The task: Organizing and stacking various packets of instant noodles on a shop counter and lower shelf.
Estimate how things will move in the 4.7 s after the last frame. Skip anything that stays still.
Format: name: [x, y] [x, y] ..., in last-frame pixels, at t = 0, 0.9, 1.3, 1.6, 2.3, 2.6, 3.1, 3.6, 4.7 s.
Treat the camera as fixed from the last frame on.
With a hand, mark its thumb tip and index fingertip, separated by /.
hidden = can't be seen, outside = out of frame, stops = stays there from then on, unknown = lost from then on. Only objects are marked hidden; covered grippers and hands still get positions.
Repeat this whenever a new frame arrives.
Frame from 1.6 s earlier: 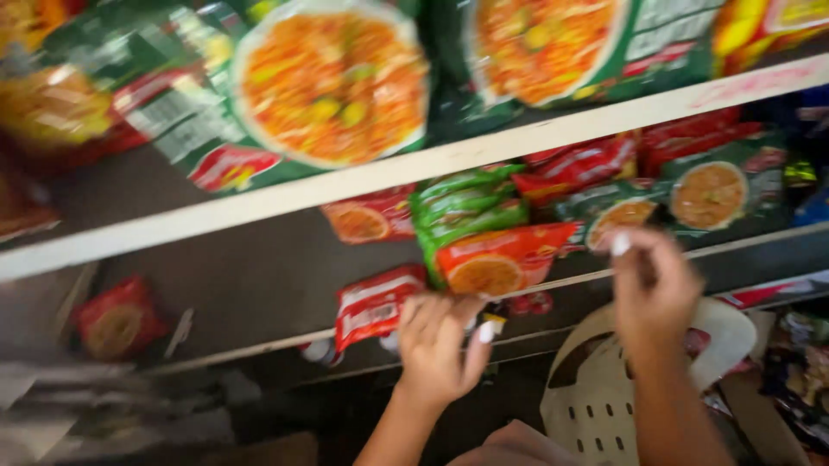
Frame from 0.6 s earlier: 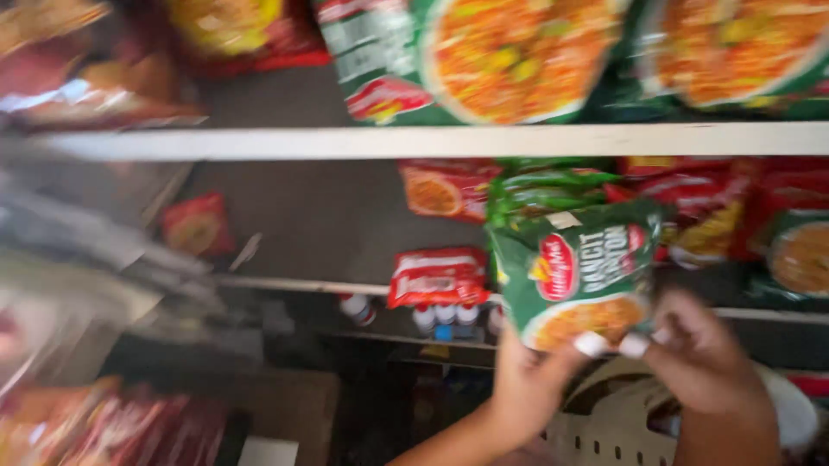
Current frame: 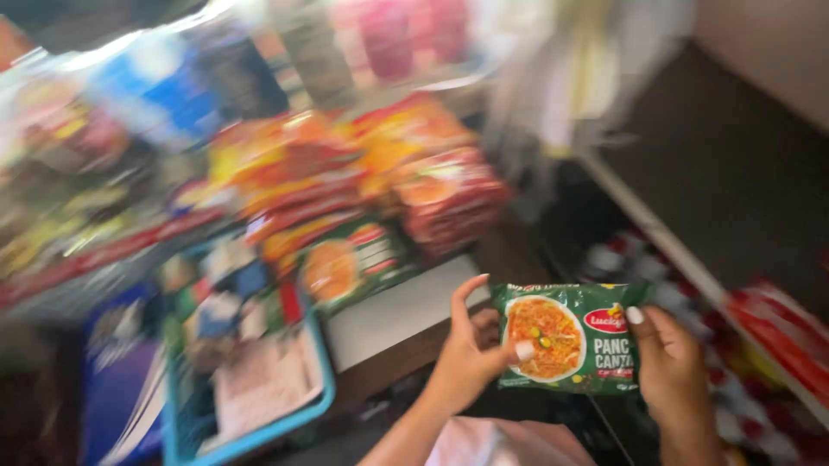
dark green Pancit Canton packet: [570, 337] [351, 254] [353, 253] [353, 253] [353, 253] [353, 253] [353, 253] [353, 253] hidden
dark green Pancit Canton packet: hidden hidden hidden hidden hidden hidden outside [782, 317] [355, 243]
left hand: [530, 351]/[496, 286] [332, 266]/[315, 243] [319, 281]/[296, 256] [435, 290]/[437, 267] outside outside outside [793, 338]/[767, 274] [308, 257]/[287, 240]
right hand: [628, 319]/[614, 315] [383, 250]/[373, 216] [389, 267]/[376, 233] [474, 289]/[464, 274] outside outside outside [803, 385]/outside [390, 228]/[369, 198]

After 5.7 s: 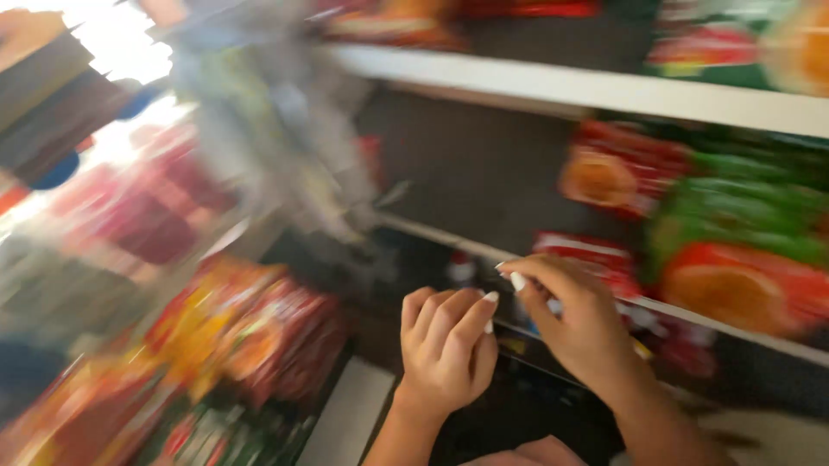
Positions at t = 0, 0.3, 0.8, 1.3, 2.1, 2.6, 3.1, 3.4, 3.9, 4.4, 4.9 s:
dark green Pancit Canton packet: hidden hidden hidden [784, 220] [340, 411] [217, 445] outside outside stops
left hand: [481, 319]/[485, 296] [664, 207]/[692, 173] [701, 129]/[700, 116] [703, 211]/[769, 169] outside/[244, 465] outside outside outside [517, 330]/[520, 321] [750, 127]/[756, 107] [768, 123]/[780, 104]
right hand: [519, 286]/[506, 269] [773, 217]/[765, 201] outside [785, 237]/outside [376, 415]/[356, 353] [247, 437]/[204, 421] [242, 440]/[215, 413] [286, 420]/[254, 393] [526, 292]/[509, 269] outside outside

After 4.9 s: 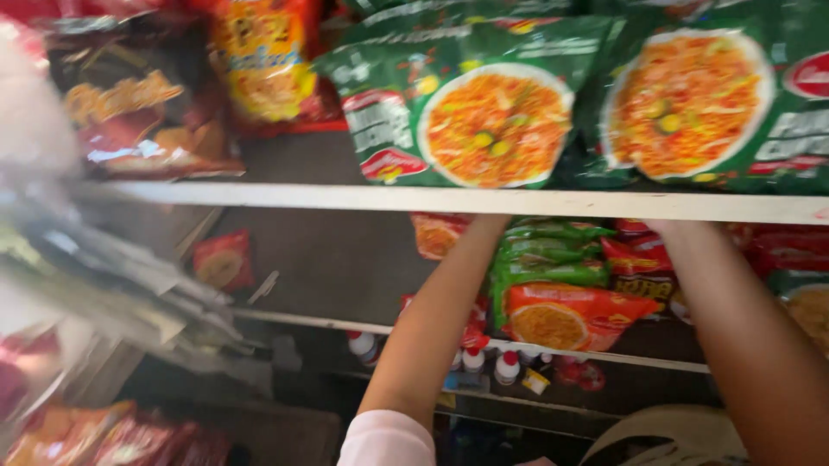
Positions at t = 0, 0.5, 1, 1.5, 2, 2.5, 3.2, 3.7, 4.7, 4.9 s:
dark green Pancit Canton packet: hidden [545, 265] [314, 465] outside outside outside stops
dark red Xtra Big noodle packet: [644, 274] [644, 274] [644, 274] [644, 274] [644, 274] [644, 274] [644, 274] [644, 274] [644, 274] [691, 269]
left hand: [552, 176]/[556, 160] [488, 312]/[483, 302] outside outside outside outside [398, 464]/[392, 456] [520, 329]/[513, 304] [574, 364]/[584, 329] [632, 322]/[641, 288]
right hand: [631, 165]/[630, 158] [570, 277]/[557, 246] [344, 429]/[337, 401] outside outside outside [501, 375]/[493, 365] [715, 338]/[714, 323] [687, 294]/[672, 219] [704, 284]/[729, 222]

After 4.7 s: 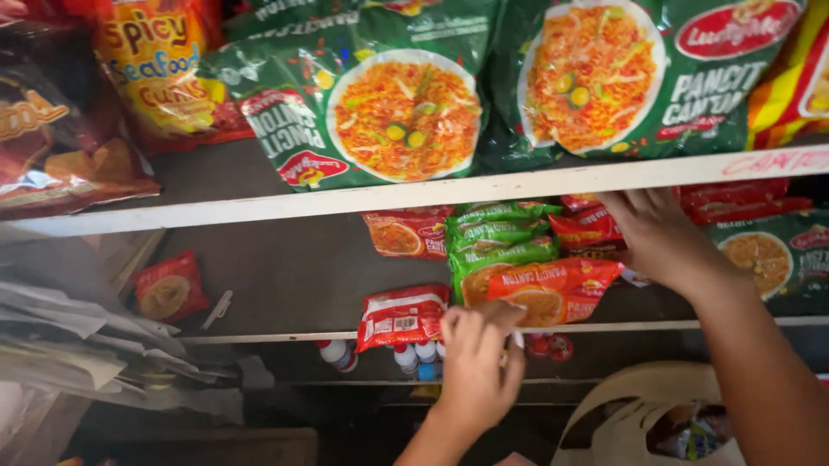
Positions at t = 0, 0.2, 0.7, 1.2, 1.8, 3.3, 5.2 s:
dark red Xtra Big noodle packet: [593, 233] [616, 230] [672, 226] [488, 439] outside hidden outside
red Xtra Big noodle packet: [586, 202] [586, 202] [586, 202] [586, 202] [586, 202] [586, 202] [506, 361]
left hand: [513, 341]/[517, 306] [562, 293]/[565, 259] [603, 218]/[623, 183] [488, 462]/[476, 417] outside [545, 373]/[566, 348] outside
right hand: [625, 252]/[601, 180] [639, 239]/[656, 175] [675, 248]/[724, 209] unknown

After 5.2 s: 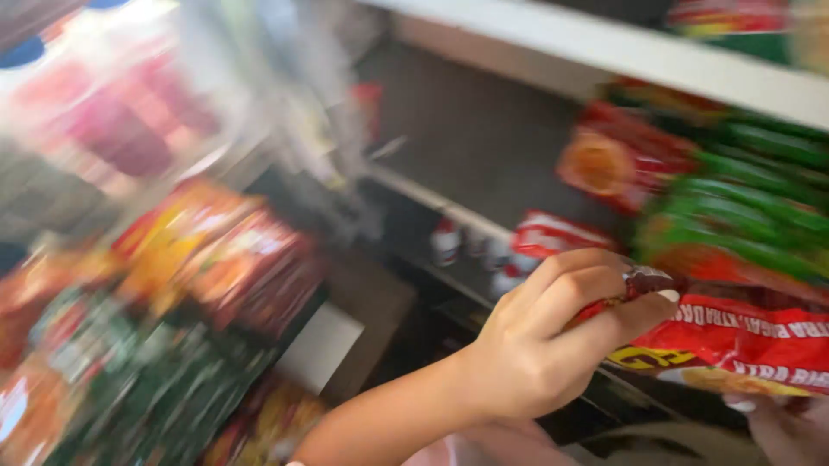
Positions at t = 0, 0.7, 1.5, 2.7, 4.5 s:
red Xtra Big noodle packet: [719, 339] [349, 382] [283, 405] hidden hidden
green and red Xtra Big noodle packet: hidden hidden hidden outside [706, 372]
left hand: [619, 338]/[666, 299] [291, 400]/[263, 385] [293, 452]/[274, 411] [578, 341]/[607, 311] [589, 361]/[579, 331]
right hand: [776, 383]/[785, 356] [392, 349]/[386, 334] [316, 359]/[320, 350] [586, 325]/[575, 317] unknown

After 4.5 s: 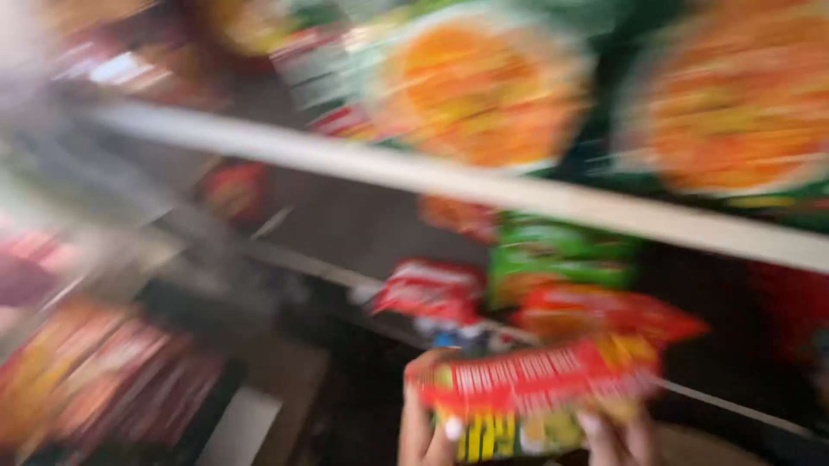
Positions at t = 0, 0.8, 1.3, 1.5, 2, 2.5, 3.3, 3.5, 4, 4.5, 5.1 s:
green and red Xtra Big noodle packet: [534, 399] outside outside outside outside outside outside outside outside outside hidden
left hand: [451, 406]/[445, 373] outside outside outside outside outside outside outside outside outside outside

